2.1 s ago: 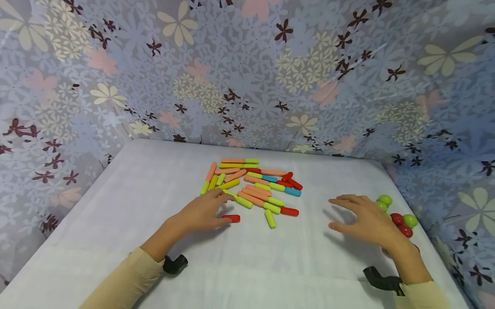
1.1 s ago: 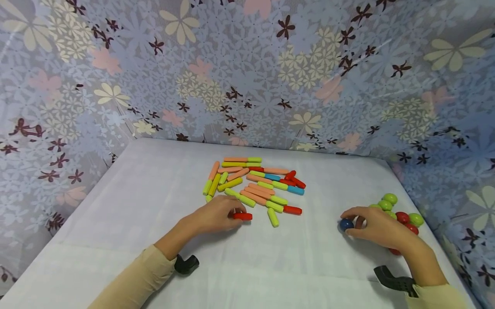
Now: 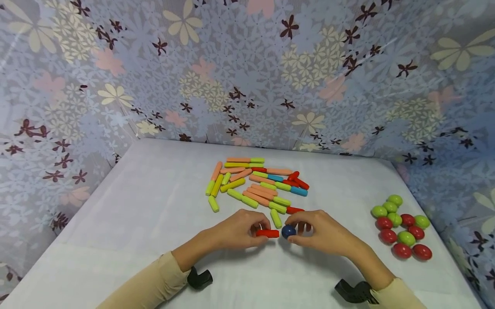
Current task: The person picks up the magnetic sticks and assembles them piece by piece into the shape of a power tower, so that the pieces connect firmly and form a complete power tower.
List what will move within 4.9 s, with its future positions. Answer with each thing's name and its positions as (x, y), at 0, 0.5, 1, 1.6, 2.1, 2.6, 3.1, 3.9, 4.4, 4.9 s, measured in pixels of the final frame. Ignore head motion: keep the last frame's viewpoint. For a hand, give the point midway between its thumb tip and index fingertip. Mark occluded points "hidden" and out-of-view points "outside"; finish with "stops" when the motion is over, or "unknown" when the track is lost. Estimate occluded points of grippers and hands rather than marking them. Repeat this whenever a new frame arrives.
short red magnetic stick: (268, 233) (266, 238) (260, 231) (261, 217) (262, 213) (267, 228) (268, 228) (252, 246) (255, 245) (256, 250)
dark blue magnetic ball: (288, 232) (281, 234) (276, 232) (268, 228) (247, 217) (252, 224) (252, 225) (243, 256) (251, 263) (255, 269)
green magnetic ball: (379, 212) (379, 212) (379, 212) (376, 207) (347, 204) (294, 223) (288, 229) (268, 227) (261, 226) (259, 230)
short lime magnetic stick: (276, 218) (276, 218) (276, 218) (276, 218) (276, 218) (276, 218) (276, 218) (276, 219) (281, 227) (273, 234)
left hand: (275, 235) (279, 233) (272, 231) (272, 219) (274, 214) (275, 230) (275, 231) (273, 228) (271, 225) (274, 232)
right hand: (291, 233) (287, 235) (336, 203) (378, 206) (345, 201) (295, 220) (288, 230) (284, 236) (289, 230) (284, 233)

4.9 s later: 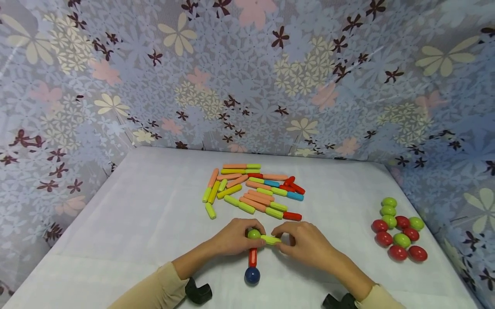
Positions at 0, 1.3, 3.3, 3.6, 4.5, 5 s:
short red magnetic stick: (253, 257) (252, 253) (248, 250) (250, 256) (256, 261) (265, 264)
dark blue magnetic ball: (252, 276) (256, 271) (255, 265) (262, 270) (273, 266) (283, 265)
green magnetic ball: (254, 235) (248, 230) (243, 229) (242, 235) (238, 257) (246, 261)
short lime magnetic stick: (270, 239) (264, 231) (257, 228) (255, 231) (246, 245) (251, 245)
red magnetic ball: (379, 226) (371, 220) (270, 227) (267, 226) (253, 224) (256, 226)
short red magnetic stick: (292, 216) (292, 216) (292, 216) (292, 216) (300, 224) (272, 244)
left hand: (271, 238) (269, 232) (263, 230) (266, 229) (265, 225) (266, 225)
right hand: (281, 238) (366, 217) (359, 227) (319, 217) (297, 224) (273, 238)

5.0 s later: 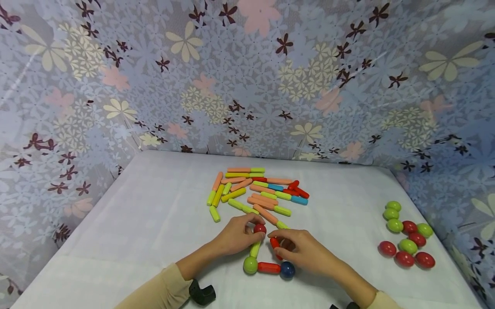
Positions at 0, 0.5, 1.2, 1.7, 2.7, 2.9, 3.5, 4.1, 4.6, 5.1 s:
short red magnetic stick: (269, 268) (269, 269) (272, 271) (274, 270) (278, 263) (278, 262) (281, 253) (275, 255) (272, 254) (274, 264)
dark blue magnetic ball: (287, 270) (288, 272) (290, 271) (289, 262) (288, 245) (288, 244) (287, 239) (272, 237) (269, 237) (267, 244)
green magnetic ball: (250, 265) (250, 266) (254, 275) (257, 276) (267, 278) (269, 276) (273, 271) (279, 275) (278, 274) (280, 282)
short lime magnetic stick: (255, 249) (256, 249) (259, 257) (260, 258) (262, 260) (262, 258) (263, 253) (262, 266) (260, 266) (262, 275)
red magnetic ball: (260, 230) (260, 230) (264, 237) (262, 238) (256, 240) (255, 238) (255, 238) (245, 261) (242, 261) (243, 269)
short red magnetic stick: (276, 247) (277, 252) (273, 254) (273, 249) (273, 244) (271, 242) (271, 239) (263, 245) (260, 244) (254, 260)
short lime magnetic stick: (283, 227) (283, 227) (283, 227) (283, 227) (283, 227) (283, 227) (283, 227) (296, 230) (295, 225) (274, 229)
long orange magnetic stick: (265, 214) (265, 214) (265, 214) (265, 214) (265, 214) (265, 214) (265, 214) (276, 217) (274, 218) (270, 217)
left hand: (270, 229) (270, 230) (274, 237) (274, 237) (276, 241) (276, 240) (270, 229) (274, 239) (275, 238) (280, 243)
right hand: (277, 242) (277, 249) (282, 252) (281, 251) (279, 245) (279, 243) (285, 237) (296, 232) (296, 228) (278, 234)

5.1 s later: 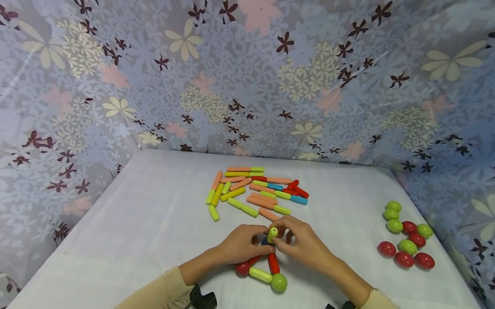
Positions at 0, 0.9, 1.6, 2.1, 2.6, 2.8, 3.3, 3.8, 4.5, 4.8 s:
short red magnetic stick: (273, 264) (273, 261) (272, 248) (269, 241) stops
dark blue magnetic ball: (266, 244) (264, 240) (258, 233) (256, 233) (255, 234) (256, 243) (258, 251) stops
green magnetic ball: (278, 282) (281, 280) (283, 262) (283, 255) (285, 241) (283, 231) stops
short lime magnetic stick: (261, 275) (262, 275) (266, 264) (266, 258) (275, 253) (283, 247) stops
red magnetic ball: (242, 269) (244, 271) (248, 267) (248, 263) (265, 268) (283, 266) (289, 267) stops
short red magnetic stick: (253, 260) (254, 258) (254, 251) (253, 246) (258, 250) (267, 254) (272, 259) stops
short lime magnetic stick: (272, 234) (269, 234) (263, 224) (258, 220) (251, 224) (252, 234) (254, 243) stops
short lime magnetic stick: (282, 209) (281, 211) (281, 219) (283, 245) (285, 232) (284, 223) stops
short blue magnetic stick: (299, 200) (299, 200) (299, 200) (299, 200) (299, 200) (299, 200) (299, 200) (302, 209) (293, 254) (288, 258)
left hand: (279, 243) (279, 242) (272, 232) (267, 227) (262, 233) (262, 242) (264, 249) stops
right hand: (277, 234) (284, 212) (285, 216) (285, 245) (288, 237) (292, 223) (297, 200) (302, 207) (294, 252) (293, 254)

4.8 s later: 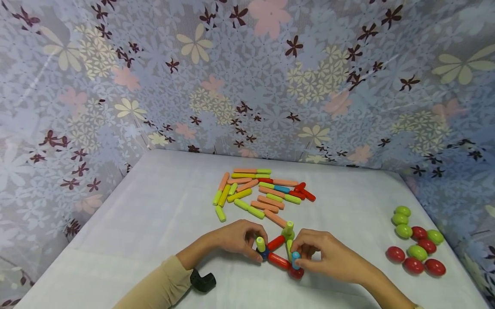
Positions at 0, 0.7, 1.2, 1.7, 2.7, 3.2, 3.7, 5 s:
red magnetic ball: (395, 254) (395, 254) (395, 250) (343, 225) (288, 214) stops
green magnetic ball: (400, 220) (400, 220) (400, 220) (400, 220) (400, 220) (400, 220) (398, 220) (263, 235)
right hand: (299, 257) (325, 249) (388, 249) (341, 224) (292, 216) (335, 212) (397, 216) (270, 236)

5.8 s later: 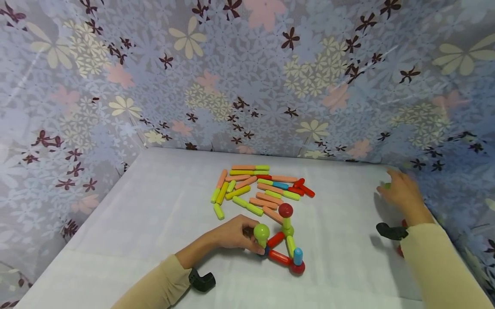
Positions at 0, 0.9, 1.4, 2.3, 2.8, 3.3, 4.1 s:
dark blue magnetic ball: (265, 251) (265, 251) (265, 251) (266, 251) (266, 250) (261, 239) (258, 229)
green magnetic ball: (288, 230) (287, 231) (287, 230) (288, 231) (288, 230) (289, 234) (286, 245)
short lime magnetic stick: (291, 245) (291, 246) (289, 246) (290, 245) (291, 245) (288, 243) (271, 253)
red magnetic ball: (297, 267) (297, 268) (298, 267) (297, 268) (298, 268) (283, 270) (256, 263)
short red magnetic stick: (280, 258) (280, 258) (280, 258) (280, 258) (279, 258) (270, 254) hidden
short lime magnetic stick: (263, 243) (263, 243) (263, 243) (263, 242) (263, 243) (258, 231) (257, 219)
short lime magnetic stick: (286, 221) (287, 222) (287, 222) (287, 222) (290, 222) (293, 226) (290, 236)
short blue magnetic stick: (298, 256) (298, 256) (297, 260) (298, 263) (299, 264) (283, 264) (255, 254)
red magnetic ball: (285, 210) (285, 210) (286, 210) (286, 210) (293, 210) (297, 213) (295, 225)
green magnetic ball: (261, 232) (261, 231) (261, 232) (261, 231) (261, 231) (257, 219) (257, 208)
green magnetic ball: (385, 185) (330, 193) (294, 244) (299, 251) (297, 251) (281, 251) (253, 243)
left hand: (269, 245) (268, 245) (269, 244) (268, 244) (269, 245) (265, 238) (265, 224)
right hand: (388, 180) (331, 195) (297, 251) (299, 219) (292, 225) (293, 233) (286, 218)

